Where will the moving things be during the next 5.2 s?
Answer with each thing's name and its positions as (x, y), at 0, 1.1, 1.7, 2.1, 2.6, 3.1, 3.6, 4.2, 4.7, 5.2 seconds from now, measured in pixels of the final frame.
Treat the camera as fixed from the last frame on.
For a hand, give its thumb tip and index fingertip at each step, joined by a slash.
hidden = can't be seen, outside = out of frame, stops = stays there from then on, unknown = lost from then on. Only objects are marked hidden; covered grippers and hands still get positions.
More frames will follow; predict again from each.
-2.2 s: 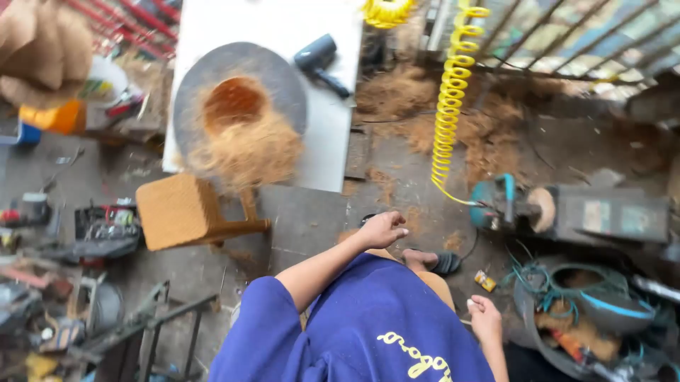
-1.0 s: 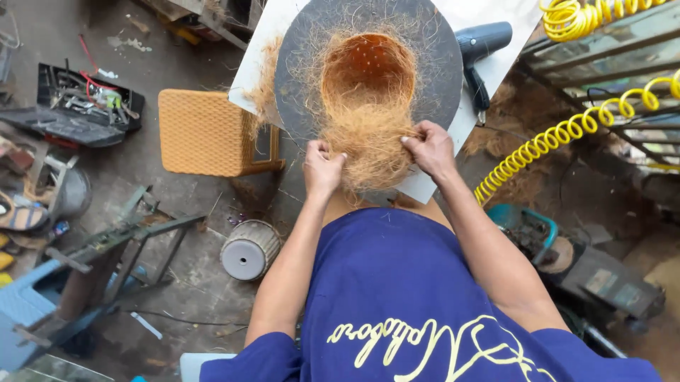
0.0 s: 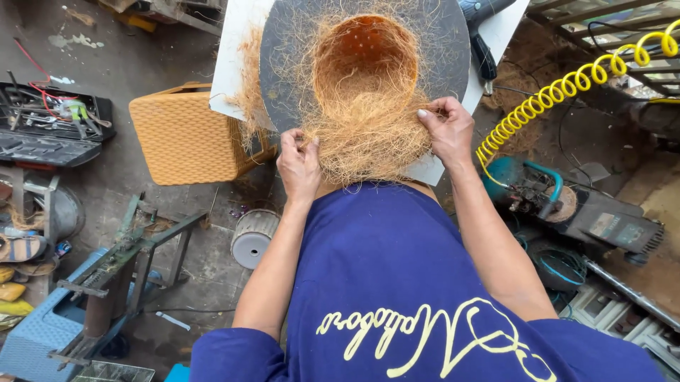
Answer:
left hand: (310, 140)/(302, 135) (397, 174)/(431, 136) (337, 133)/(326, 129) (340, 141)/(337, 142) (335, 135)/(330, 126) (334, 144)/(330, 128) (343, 138)/(334, 122) (330, 141)/(314, 122) (328, 143)/(330, 142) (323, 136)/(312, 126)
right hand: (420, 111)/(427, 106) (457, 164)/(462, 155) (474, 130)/(473, 132) (355, 133)/(353, 132) (352, 144)/(360, 131) (356, 142)/(364, 130) (347, 157)/(351, 144) (373, 142)/(379, 132) (349, 147)/(357, 132) (353, 147)/(363, 134)

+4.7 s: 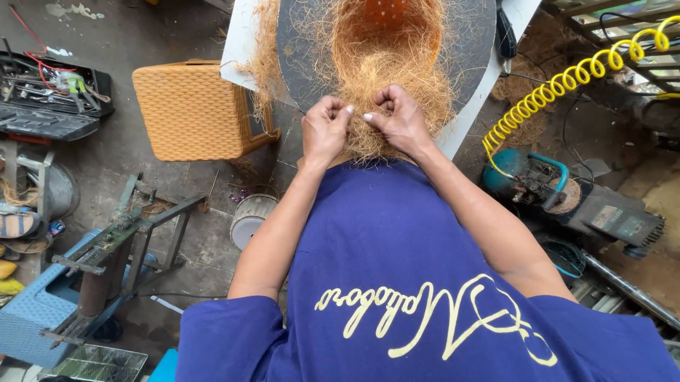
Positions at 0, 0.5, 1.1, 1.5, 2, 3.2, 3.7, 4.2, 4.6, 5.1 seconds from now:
bunch of brown coconut fiber: (382, 106) (384, 108) (386, 102) (384, 109) (382, 102) (396, 102) (400, 107) (388, 106) (389, 111) (393, 109)
left hand: (347, 108)/(349, 108) (344, 97)/(332, 89) (358, 69)/(354, 57) (375, 69)/(375, 45) (370, 65)/(371, 47) (403, 101)/(388, 51) (405, 101)/(395, 63) (352, 121)/(333, 98) (357, 128)/(340, 112) (346, 99)/(325, 91)
right hand: (368, 115)/(377, 100) (372, 115)/(382, 102) (386, 105)/(388, 106) (395, 58)/(397, 56) (388, 62)/(397, 52) (434, 76)/(446, 67) (430, 71)/(440, 67) (421, 117)/(429, 104) (416, 122)/(427, 107) (451, 95)/(452, 93)

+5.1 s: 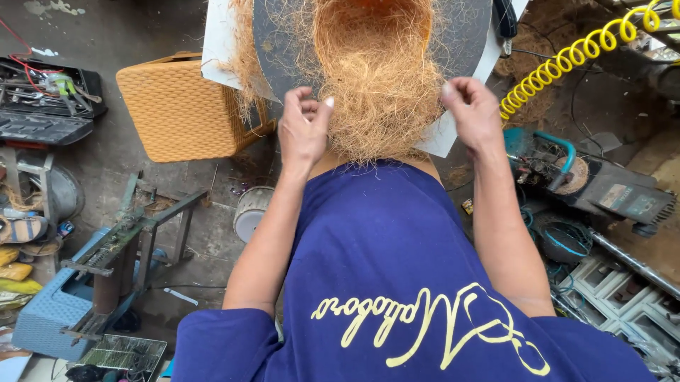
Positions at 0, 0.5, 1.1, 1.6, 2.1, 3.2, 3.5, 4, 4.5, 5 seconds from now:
bunch of brown coconut fiber: (380, 106) (378, 100) (379, 98) (380, 100) (385, 99) (418, 71) (419, 72) (434, 73) (427, 75) (427, 61)
left hand: (329, 100)/(307, 91) (316, 72)/(317, 88) (319, 85)/(317, 94) (319, 91)/(335, 69) (337, 104)/(355, 87) (367, 106)/(372, 108) (366, 108)/(372, 111) (422, 113)/(438, 67) (376, 126)/(400, 93) (377, 95)/(386, 89)
right hand: (442, 88)/(445, 85) (423, 58)/(427, 65) (440, 52)/(439, 56) (440, 50)/(447, 40) (364, 167)/(371, 109) (433, 109)/(425, 110) (418, 111)/(413, 116) (466, 112)/(485, 92) (402, 155)/(422, 96) (457, 109)/(435, 86)

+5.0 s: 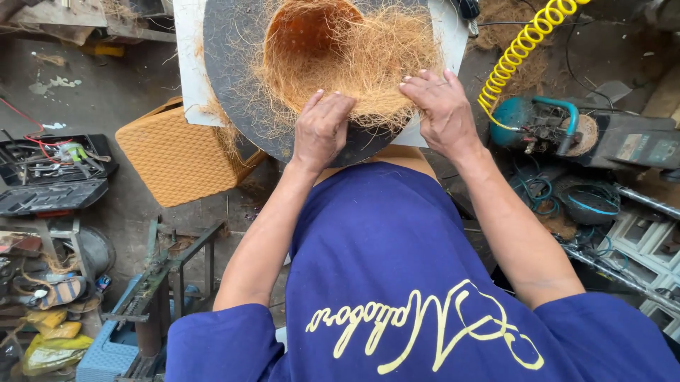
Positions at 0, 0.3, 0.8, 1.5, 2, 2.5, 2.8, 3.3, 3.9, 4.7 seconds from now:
bunch of brown coconut fiber: (388, 66) (388, 71) (365, 55) (318, 88) (306, 93) (313, 68) (318, 91) (311, 102) (315, 108) (325, 103)
left hand: (348, 109)/(355, 101) (355, 107)/(375, 88) (327, 76)/(346, 52) (258, 97)/(295, 75) (246, 106)/(280, 103) (231, 65)/(277, 56) (246, 129)/(282, 68) (265, 125)/(301, 102) (311, 113)/(278, 107) (337, 131)/(332, 108)
right hand: (429, 104)/(401, 87) (419, 119)/(393, 88) (441, 40)/(397, 28) (356, 113)/(322, 94) (337, 142)/(310, 102) (369, 89)/(354, 74) (336, 132)/(324, 121) (330, 99)/(326, 80) (316, 102)/(323, 89) (376, 82)/(388, 85)

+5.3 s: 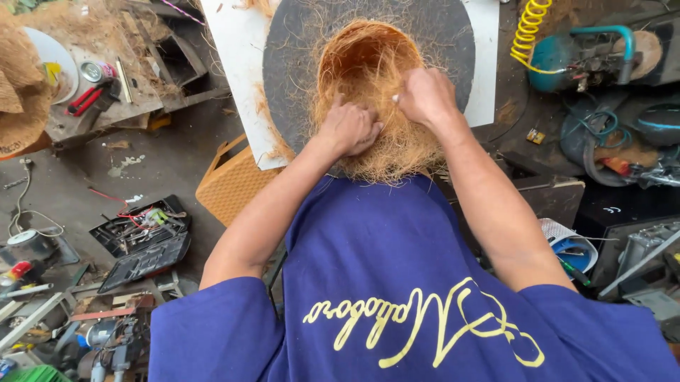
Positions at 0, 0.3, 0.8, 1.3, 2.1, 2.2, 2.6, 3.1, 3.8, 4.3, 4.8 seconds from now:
bunch of brown coconut fiber: (388, 129) (400, 132) (401, 126) (401, 124) (399, 116) (395, 115) (397, 116) (394, 117) (392, 126) (408, 136) (403, 133)
left hand: (384, 120)/(370, 124) (402, 137)/(396, 111) (429, 135)/(407, 97) (370, 152)/(369, 127) (335, 126)/(349, 113) (318, 113)/(340, 96) (323, 103)/(326, 94) (339, 91)/(331, 79) (396, 136)/(366, 127) (441, 129)/(420, 90) (422, 128)/(403, 102)
right hand: (409, 94)/(407, 104) (424, 78)/(425, 92) (429, 68)/(430, 79) (444, 115)/(454, 89) (350, 148)/(356, 122) (353, 147)/(358, 127) (355, 152)/(346, 124) (356, 155)/(348, 129) (430, 107)/(443, 88) (436, 100)/(440, 106) (429, 86)/(447, 81)

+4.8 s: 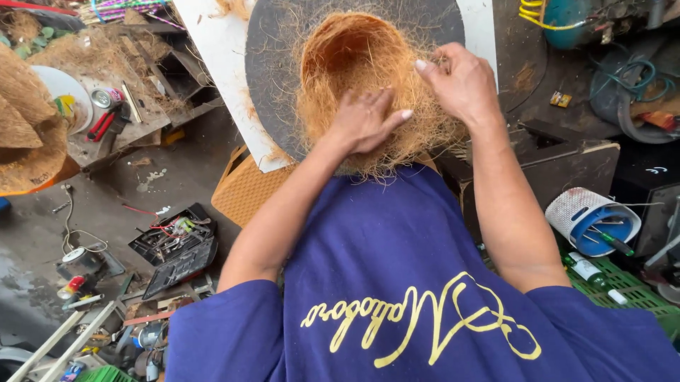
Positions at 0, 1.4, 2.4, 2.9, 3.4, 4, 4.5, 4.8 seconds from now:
bunch of brown coconut fiber: (393, 122) (368, 119) (311, 135) (293, 116) (292, 115) (295, 109) (301, 107) (293, 99)
orange perforated bowl mold: (356, 67) (356, 67) (344, 84) stops
round dark gray turntable: (355, 70) (355, 70) (348, 87) stops
left hand: (411, 115)/(393, 88) (281, 136)/(277, 139) (316, 155)/(305, 150) (314, 142)/(290, 133) (307, 134)/(294, 130) (310, 119)/(315, 117) (309, 121)/(311, 121) (365, 128)/(344, 101)
right hand: (414, 68)/(436, 59) (477, 62)/(477, 33) (374, 133)/(369, 132) (313, 130)/(307, 125) (317, 119)/(320, 125) (327, 114)/(329, 121) (414, 27)/(413, 26) outside

